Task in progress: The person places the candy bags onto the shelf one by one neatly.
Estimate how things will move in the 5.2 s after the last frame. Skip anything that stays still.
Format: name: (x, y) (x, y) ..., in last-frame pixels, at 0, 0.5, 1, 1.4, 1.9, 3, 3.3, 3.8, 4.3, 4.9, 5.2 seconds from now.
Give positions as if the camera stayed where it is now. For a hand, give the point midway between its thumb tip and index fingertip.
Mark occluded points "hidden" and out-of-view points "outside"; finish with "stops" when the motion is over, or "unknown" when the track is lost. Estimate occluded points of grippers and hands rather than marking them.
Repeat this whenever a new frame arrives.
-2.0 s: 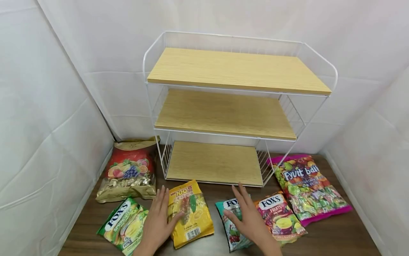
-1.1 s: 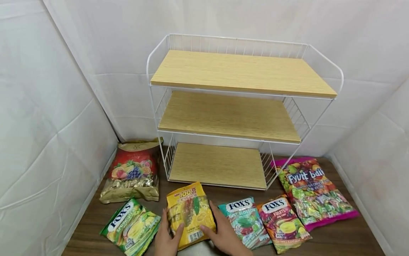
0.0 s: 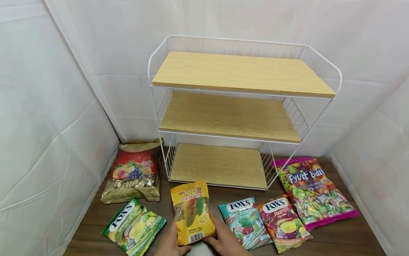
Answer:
yellow Lot 100 mango candy bag: (192, 213) (193, 211) (195, 202) (195, 194) (196, 183) (198, 155) (197, 149) (200, 133) (201, 124) (199, 105) (201, 98)
left hand: (187, 222) (185, 222) (186, 215) (189, 204) (187, 192) (185, 167) (185, 162) (184, 151) (183, 143) (181, 124) (181, 117)
right hand: (204, 216) (204, 216) (209, 209) (211, 200) (213, 191) (218, 167) (218, 162) (220, 150) (223, 141) (223, 125) (224, 120)

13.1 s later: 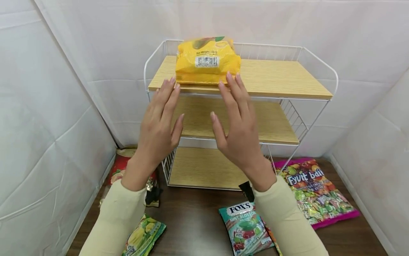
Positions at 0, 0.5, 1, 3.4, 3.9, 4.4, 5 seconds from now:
green Fox's Spring Tea candy bag: (142, 234) (142, 234) (142, 234) (135, 230) (136, 229) (138, 223) (146, 208)

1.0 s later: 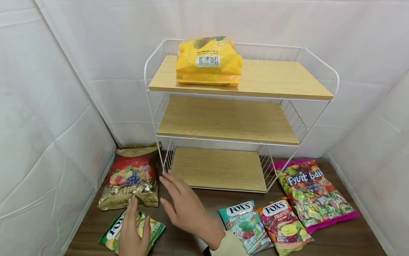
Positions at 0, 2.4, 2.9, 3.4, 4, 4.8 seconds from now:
green Fox's Spring Tea candy bag: (134, 232) (134, 230) (135, 230) (137, 223) (145, 208) (167, 187)
right hand: (165, 185) (150, 226) (152, 226) (155, 219) (165, 206) (190, 192)

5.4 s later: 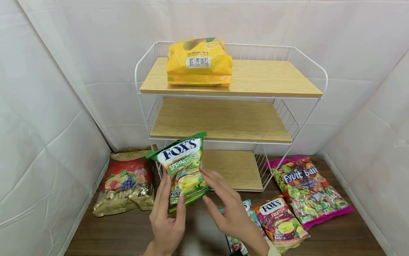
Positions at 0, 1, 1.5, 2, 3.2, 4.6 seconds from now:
green Fox's Spring Tea candy bag: (183, 171) (212, 149) (225, 141) (244, 134) (265, 107) (266, 85)
left hand: (178, 184) (204, 163) (215, 154) (229, 145) (250, 127) (257, 97)
right hand: (204, 184) (231, 170) (241, 165) (256, 158) (272, 131) (286, 99)

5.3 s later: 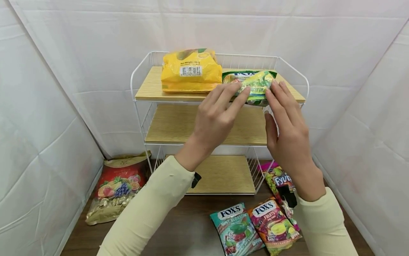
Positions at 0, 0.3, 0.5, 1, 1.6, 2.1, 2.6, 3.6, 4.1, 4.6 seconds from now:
green Fox's Spring Tea candy bag: (251, 85) (251, 83) (252, 83) (251, 81) (249, 78) (246, 76) stops
left hand: (245, 93) (243, 89) (244, 92) (243, 94) (244, 95) (243, 97) (243, 100) (242, 104) (240, 108) (236, 111)
right hand: (266, 104) (265, 102) (263, 101) (262, 99) (261, 98) (259, 101) (257, 104) (255, 105) stops

